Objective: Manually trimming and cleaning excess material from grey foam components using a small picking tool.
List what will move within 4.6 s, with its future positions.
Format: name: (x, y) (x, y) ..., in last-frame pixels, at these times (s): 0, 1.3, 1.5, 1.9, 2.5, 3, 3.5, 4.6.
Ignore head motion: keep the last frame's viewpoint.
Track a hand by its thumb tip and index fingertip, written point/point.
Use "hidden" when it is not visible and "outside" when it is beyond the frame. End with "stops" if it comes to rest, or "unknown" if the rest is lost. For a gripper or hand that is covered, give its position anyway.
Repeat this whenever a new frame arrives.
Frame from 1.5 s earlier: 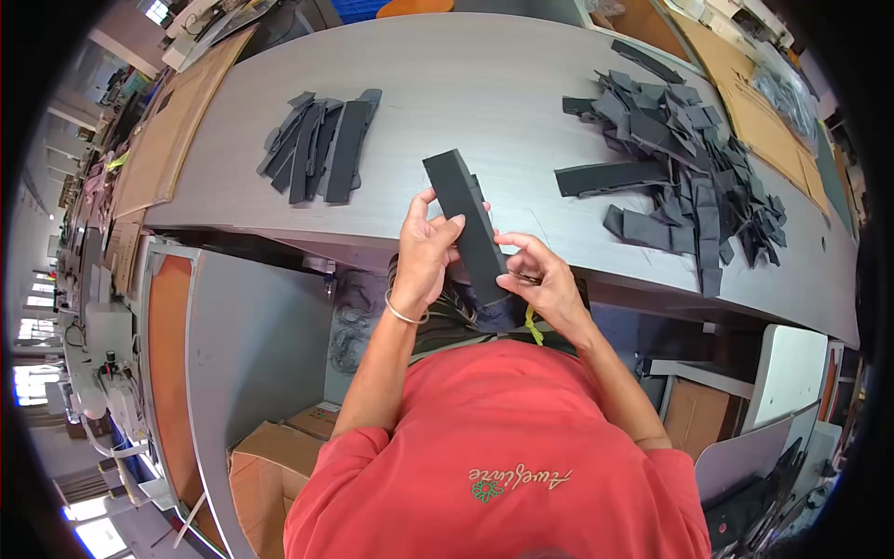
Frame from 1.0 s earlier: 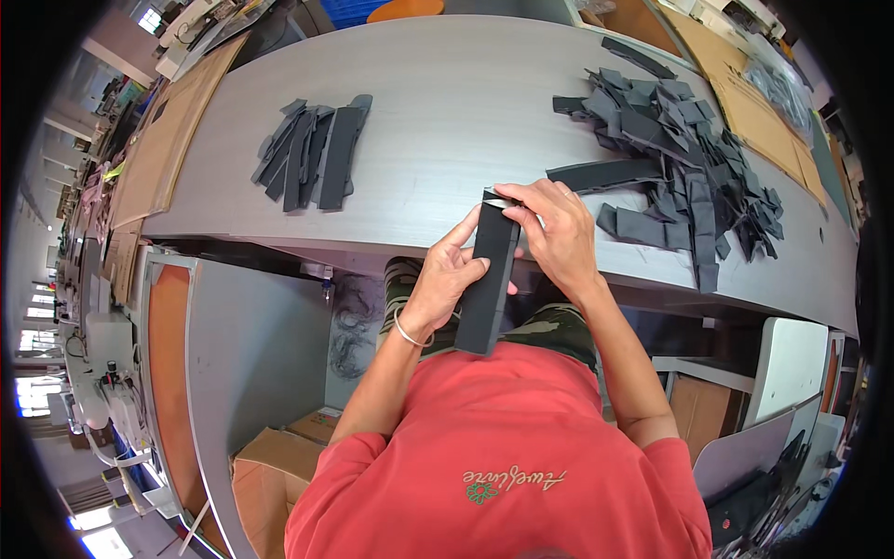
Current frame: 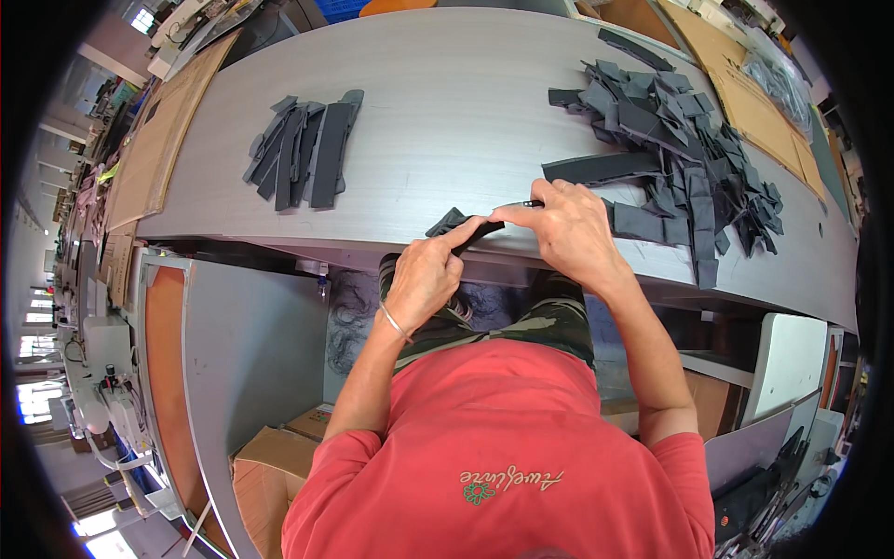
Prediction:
dark grey fabric strip piece: (461, 228) (460, 234) (460, 229) (467, 226) (473, 229) (467, 248) (465, 239) (451, 241)
black thread snips with yellow-green cord: (524, 205) (489, 249) (511, 244) (501, 237) (499, 241) (518, 233) (522, 242) (520, 246)
left hand: (443, 261)/(468, 222) (462, 223)/(455, 190) (465, 231)/(453, 183) (470, 253)/(471, 188) (473, 263)/(481, 200) (463, 253)/(474, 226) (479, 246)/(473, 209) (453, 233)/(441, 204)
right hand: (538, 217)/(501, 207) (499, 253)/(490, 238) (501, 248)/(495, 231) (494, 241)/(487, 226) (494, 242)/(488, 232) (508, 239)/(497, 224) (513, 245)/(505, 229) (511, 250)/(505, 229)

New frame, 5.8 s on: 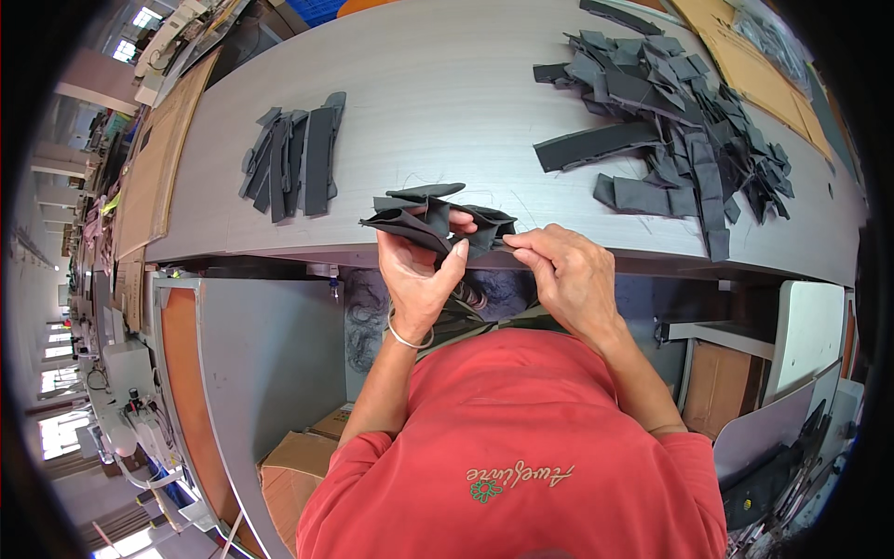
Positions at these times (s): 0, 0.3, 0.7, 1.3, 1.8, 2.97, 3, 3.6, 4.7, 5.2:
dark grey fabric strip piece: (436, 224) (436, 222) (431, 225) (425, 215) (427, 221) (449, 180) (449, 177) (468, 173) (467, 190) (470, 189)
black thread snips with yellow-green cord: (508, 247) (503, 250) (514, 255) (499, 234) (475, 231) (490, 195) (490, 193) (521, 191) (501, 187) (492, 189)
left hand: (465, 246)/(421, 206) (466, 245)/(422, 204) (459, 249)/(413, 210) (452, 233)/(405, 195) (458, 244)/(414, 205) (486, 211)/(444, 178) (487, 208)/(444, 176) (412, 165)/(450, 178) (484, 199)/(473, 161) (490, 210)/(485, 161)
right hand: (521, 251)/(517, 243) (519, 253)/(512, 245) (511, 255)/(504, 248) (508, 247)/(501, 224) (491, 239)/(488, 230) (500, 201)/(501, 197) (502, 198)/(502, 194) (522, 191)/(514, 184) (524, 192)/(511, 176) (509, 191)/(499, 181)

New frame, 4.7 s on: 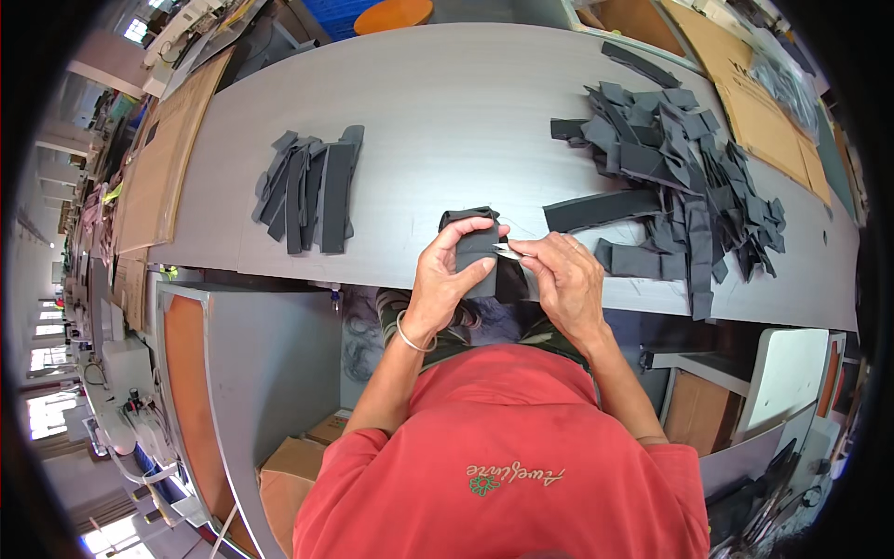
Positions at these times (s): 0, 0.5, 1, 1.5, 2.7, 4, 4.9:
black thread snips with yellow-green cord: (511, 252) (504, 256) (501, 257) (531, 232) (546, 206) (521, 226) (547, 228)
left hand: (496, 263)/(488, 224) (499, 271)/(499, 226) (495, 271)/(499, 228) (491, 267)/(479, 229) (498, 235)/(496, 222) (464, 221)/(473, 226) (480, 246)/(471, 226)
right hand: (531, 258)/(521, 243) (518, 259)/(511, 249) (513, 258)/(507, 253) (535, 241)/(522, 219) (518, 220)/(509, 219) (539, 230)/(523, 217) (536, 233)/(528, 214)

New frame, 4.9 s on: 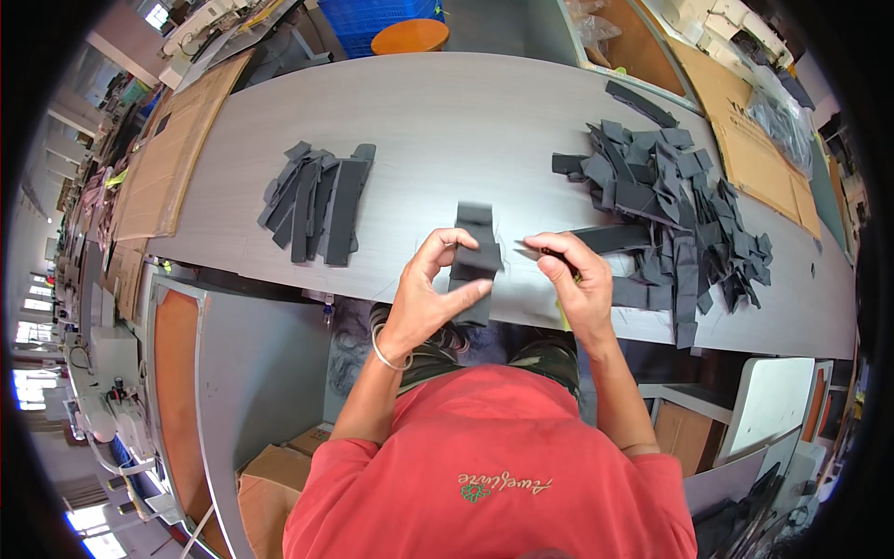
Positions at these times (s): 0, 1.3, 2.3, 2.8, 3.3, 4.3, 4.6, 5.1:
dark grey fabric strip piece: (475, 261) (475, 248) (475, 253) (479, 249) (482, 257) (484, 255) (470, 272) (484, 277)
black thread snips with yellow-green cord: (545, 256) (497, 288) (525, 259) (512, 270) (510, 264) (517, 274) (515, 286) (559, 266)
left hand: (481, 270)/(474, 250) (479, 284)/(467, 274) (473, 271)/(472, 252) (487, 279)/(485, 258) (488, 288)/(483, 277) (491, 285)/(469, 241) (479, 256)/(460, 234) (495, 270)/(479, 254)
right hand: (534, 260)/(528, 242) (501, 288)/(496, 276) (518, 268)/(516, 248) (503, 274)/(504, 258) (501, 270)/(503, 254) (497, 285)/(496, 248) (491, 292)/(486, 273) (536, 264)/(540, 252)

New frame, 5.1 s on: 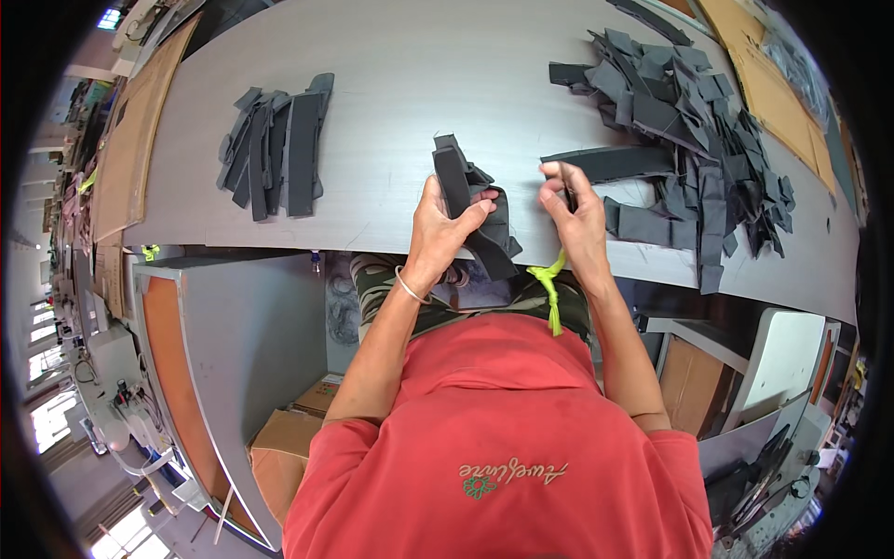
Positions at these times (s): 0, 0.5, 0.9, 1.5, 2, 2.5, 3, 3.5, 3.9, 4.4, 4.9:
dark grey fabric strip piece: (475, 210) (476, 216) (475, 213) (479, 221) (479, 221) (476, 219) (475, 221) (474, 223) (476, 224) (471, 218) (483, 235)
black thread snips with yellow-green cord: (566, 193) (517, 226) (516, 223) (526, 211) (522, 218) (498, 231) (544, 224) (582, 223) (536, 230) (515, 243) (525, 220)
left hand: (487, 201)/(467, 182) (489, 203)/(466, 189) (483, 204)/(463, 190) (480, 201)/(464, 194) (477, 209)/(464, 197) (477, 209)/(465, 194) (473, 210)/(463, 192) (465, 205)/(461, 179) (472, 205)/(468, 182) (473, 200)/(467, 188) (487, 226)/(484, 198)
right hand: (538, 191)/(541, 177) (522, 232)/(522, 222) (509, 232)/(512, 216) (516, 221)/(514, 210) (524, 217)/(529, 204) (501, 234)/(509, 231) (520, 234)/(537, 218) (556, 229)/(555, 224) (519, 234)/(510, 222) (506, 246)/(510, 241) (507, 219)/(503, 178)

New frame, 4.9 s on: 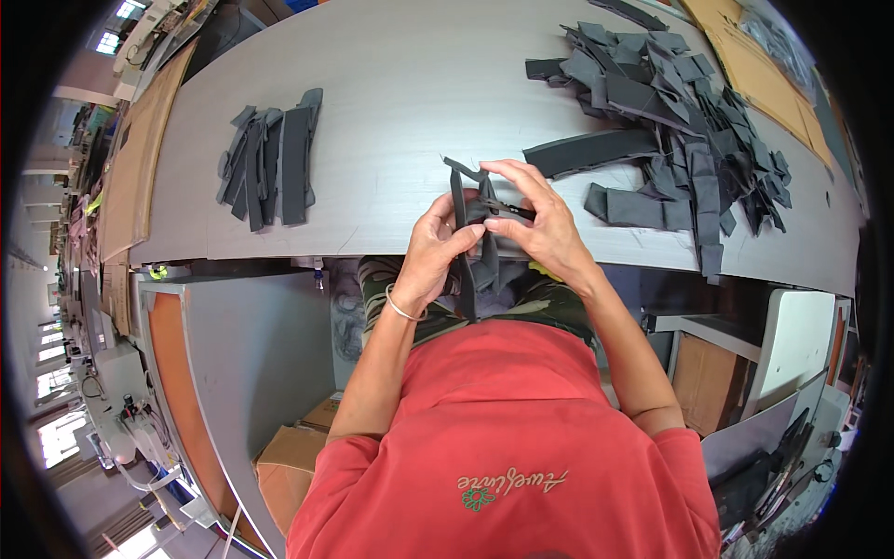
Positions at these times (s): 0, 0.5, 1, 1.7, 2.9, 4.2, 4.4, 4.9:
dark grey fabric strip piece: (472, 231) (469, 263) (475, 287) (459, 295) stops
black thread snips with yellow-green cord: (513, 211) (506, 238) (508, 205) (492, 269) (493, 267) (498, 269) (503, 286) (518, 272)
left hand: (475, 221)/(472, 195) (460, 239)/(461, 191) (472, 215)/(483, 216) (417, 216)/(458, 237) (422, 228)/(437, 226) (457, 253)/(450, 241) (460, 253)/(459, 231) (471, 282)/(460, 243)
right hand: (494, 212)/(487, 171) (496, 240)/(483, 197) (488, 215)/(477, 198) (486, 276)/(488, 261) (483, 273)/(484, 256) (496, 284)/(495, 264) (491, 288)/(479, 261) (503, 271)/(493, 261)

